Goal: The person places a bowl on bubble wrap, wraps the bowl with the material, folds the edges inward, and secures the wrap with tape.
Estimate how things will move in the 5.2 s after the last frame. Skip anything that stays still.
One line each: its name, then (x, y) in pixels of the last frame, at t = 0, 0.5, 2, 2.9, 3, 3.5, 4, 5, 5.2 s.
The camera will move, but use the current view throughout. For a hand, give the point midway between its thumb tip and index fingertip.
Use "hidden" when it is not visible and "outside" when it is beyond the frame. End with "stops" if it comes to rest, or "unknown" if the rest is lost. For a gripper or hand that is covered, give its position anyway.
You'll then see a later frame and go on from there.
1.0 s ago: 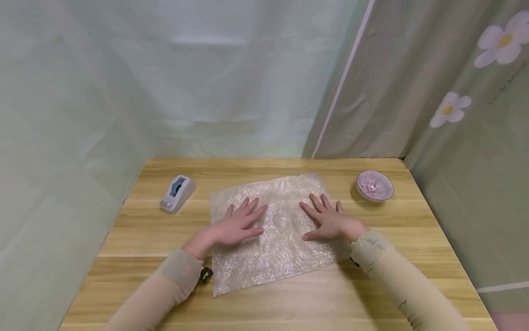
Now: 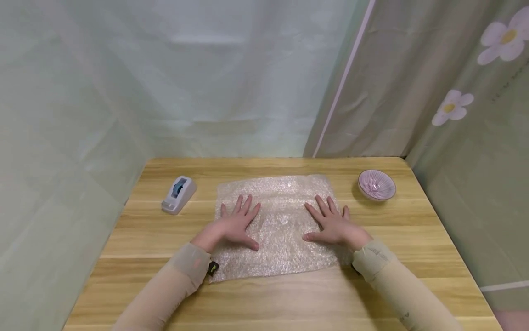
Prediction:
right hand: (296, 220) (296, 222) (321, 236) (362, 194) (379, 186) (387, 190) (374, 195) stops

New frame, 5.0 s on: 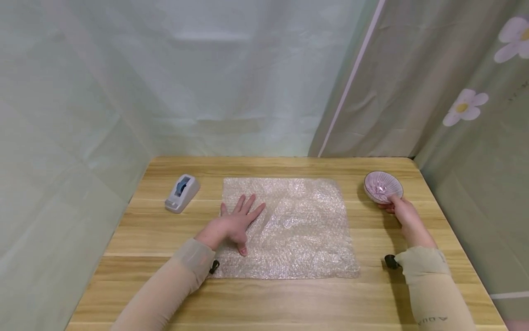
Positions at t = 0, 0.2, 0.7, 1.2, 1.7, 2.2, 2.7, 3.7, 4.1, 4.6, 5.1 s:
purple striped bowl: (383, 188) (383, 187) (383, 189) (382, 191) (368, 192) (312, 198) (291, 207) (287, 213) stops
right hand: (378, 198) (378, 198) (377, 200) (377, 202) (360, 205) (311, 211) (292, 217) (289, 218) (298, 214) (319, 228) (340, 251)

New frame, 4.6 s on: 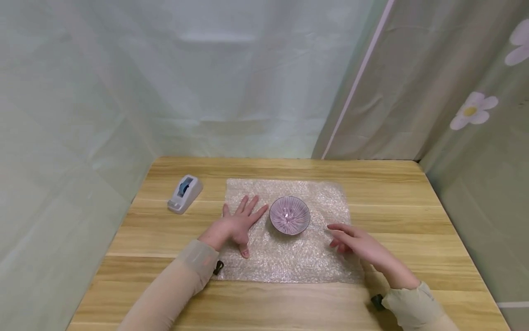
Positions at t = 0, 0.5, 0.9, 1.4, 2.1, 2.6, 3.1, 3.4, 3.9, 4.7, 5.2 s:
right hand: (322, 231) (343, 256) (340, 270) (345, 279) (348, 271) (347, 271) (339, 259) (339, 249) (335, 240) (312, 225) (304, 218)

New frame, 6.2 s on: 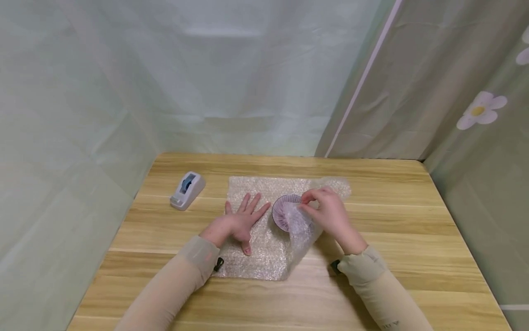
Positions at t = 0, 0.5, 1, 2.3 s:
left hand: (251, 228) (251, 228) (251, 229) (259, 212)

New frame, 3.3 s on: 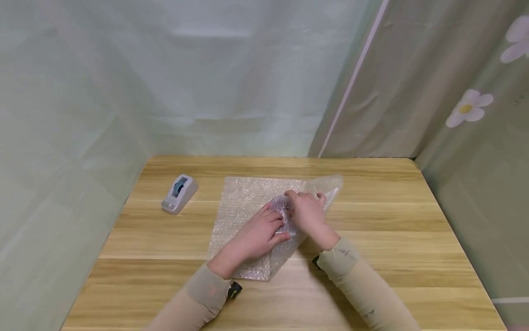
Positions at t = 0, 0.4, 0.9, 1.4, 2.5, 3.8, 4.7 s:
right hand: (280, 203) (280, 204) (278, 203) (280, 192) (331, 183) (330, 175) (323, 175)

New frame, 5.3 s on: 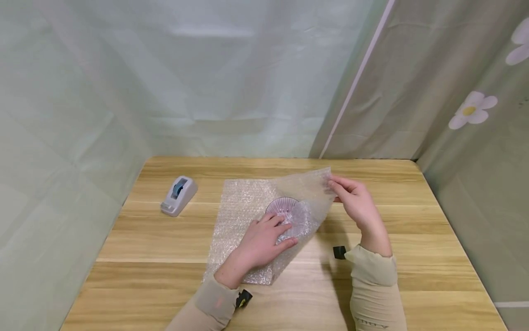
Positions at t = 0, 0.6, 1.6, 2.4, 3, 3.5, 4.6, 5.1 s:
right hand: (319, 180) (308, 189) (285, 213) (278, 223) (277, 224) (277, 227) (273, 238) (274, 241)

